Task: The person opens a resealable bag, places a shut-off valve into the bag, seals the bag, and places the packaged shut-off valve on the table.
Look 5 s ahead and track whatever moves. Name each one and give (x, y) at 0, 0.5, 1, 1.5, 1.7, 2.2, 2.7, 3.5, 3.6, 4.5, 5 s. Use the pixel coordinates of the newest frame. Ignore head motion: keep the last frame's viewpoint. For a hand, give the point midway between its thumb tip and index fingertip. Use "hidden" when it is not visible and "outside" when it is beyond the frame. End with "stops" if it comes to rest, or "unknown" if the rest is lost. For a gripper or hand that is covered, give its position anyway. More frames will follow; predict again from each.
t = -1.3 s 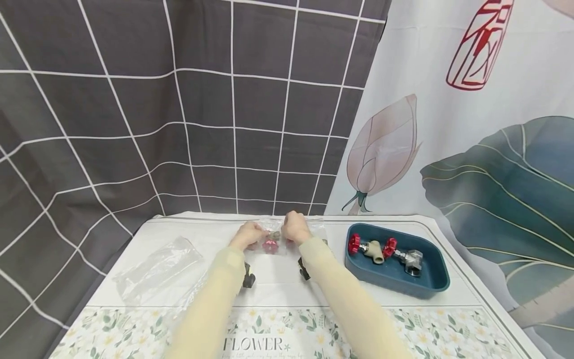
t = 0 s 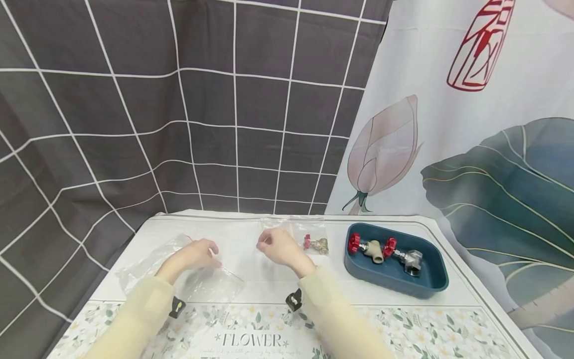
clear resealable bag: (212, 291) (213, 288) (222, 289) (238, 286) (247, 272) (266, 240) (279, 243) (295, 252) (296, 252) stops
left hand: (221, 260) (216, 270) (230, 270) (247, 263) (254, 247) (262, 217) (283, 240) (292, 264) (290, 262) (289, 243) (288, 245)
right hand: (260, 247) (242, 272) (242, 261) (256, 267) (264, 263) (284, 241) (296, 233) (321, 239) (321, 238) (313, 242) (319, 239)

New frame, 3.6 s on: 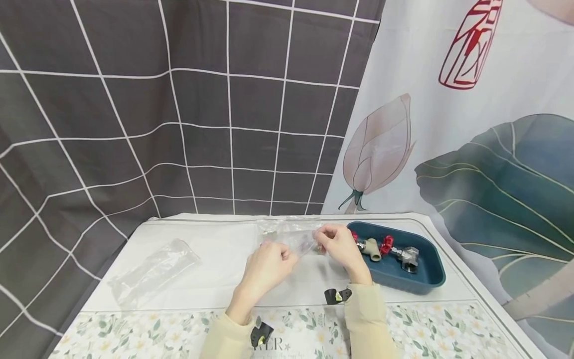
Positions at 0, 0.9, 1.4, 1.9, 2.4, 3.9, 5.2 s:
silver valve with red handwheel: (401, 253) (401, 253) (401, 253) (401, 253) (401, 253) hidden (407, 243)
left hand: (290, 263) (288, 244) stops
right hand: (319, 238) (312, 243) (318, 240) (348, 231) (376, 228) unknown

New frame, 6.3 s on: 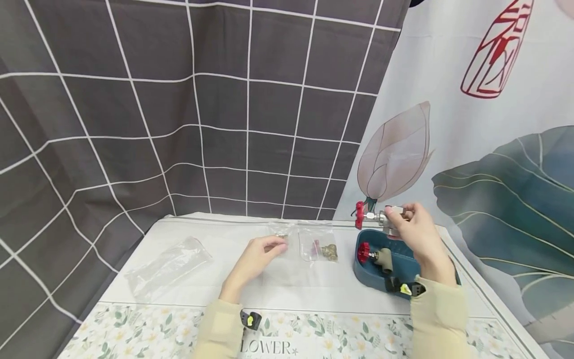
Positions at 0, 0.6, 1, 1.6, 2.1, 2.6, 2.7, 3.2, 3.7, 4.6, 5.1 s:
clear resealable bag: (291, 259) (290, 260) (293, 260) (296, 267) (297, 269) stops
silver valve with red handwheel: (379, 218) (340, 233) (328, 240) (314, 245) (311, 248) (306, 255) (305, 256) (302, 258) (299, 256) (300, 270) (300, 271)
left hand: (290, 246) (291, 246) (295, 247) (308, 252) (311, 256) (314, 261) (314, 262) (313, 255) (304, 246) (304, 254) (300, 254)
right hand: (397, 209) (356, 223) (342, 229) (323, 237) (315, 242) (305, 249) (304, 251) (304, 247) (321, 252) (322, 250) (324, 257)

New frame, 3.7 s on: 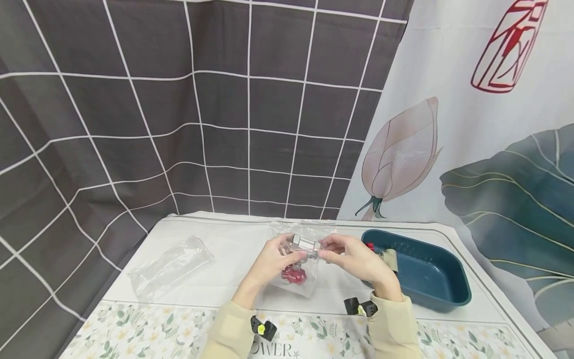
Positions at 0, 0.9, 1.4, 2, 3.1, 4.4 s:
silver valve with red handwheel: (300, 257) (302, 271) stops
left hand: (306, 246) (306, 255) (302, 255) (284, 253) stops
right hand: (323, 253) (324, 251) (326, 258) (314, 251) (287, 253) (287, 253)

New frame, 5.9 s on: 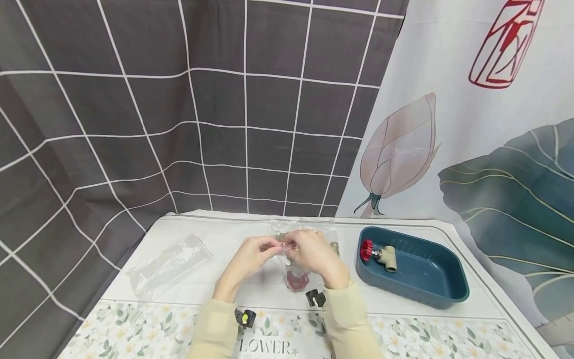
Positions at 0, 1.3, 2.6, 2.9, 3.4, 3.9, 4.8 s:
right hand: (285, 250) (296, 253) (301, 255) stops

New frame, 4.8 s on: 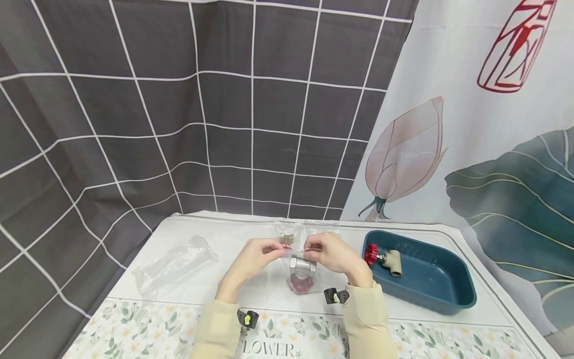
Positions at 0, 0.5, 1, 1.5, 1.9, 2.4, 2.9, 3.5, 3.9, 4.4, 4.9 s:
clear resealable bag: (303, 271) (303, 272) (303, 271) (303, 271) (303, 270) (303, 271) (304, 271) (304, 271) (304, 271) (303, 270) (288, 253)
silver valve with red handwheel: (302, 273) (302, 273) (302, 273) (302, 272) (302, 272) (302, 272) (302, 272) (303, 272) (303, 272) (303, 271) (288, 253)
left hand: (289, 253) (288, 252) (289, 252) (288, 253) (288, 253) (288, 253) (289, 252) (291, 252) (302, 266) (306, 268) (290, 247)
right hand: (309, 258) (310, 259) (314, 259) (319, 261) (320, 259) (324, 259) (324, 255) (324, 256) (320, 268) (314, 275) (299, 253)

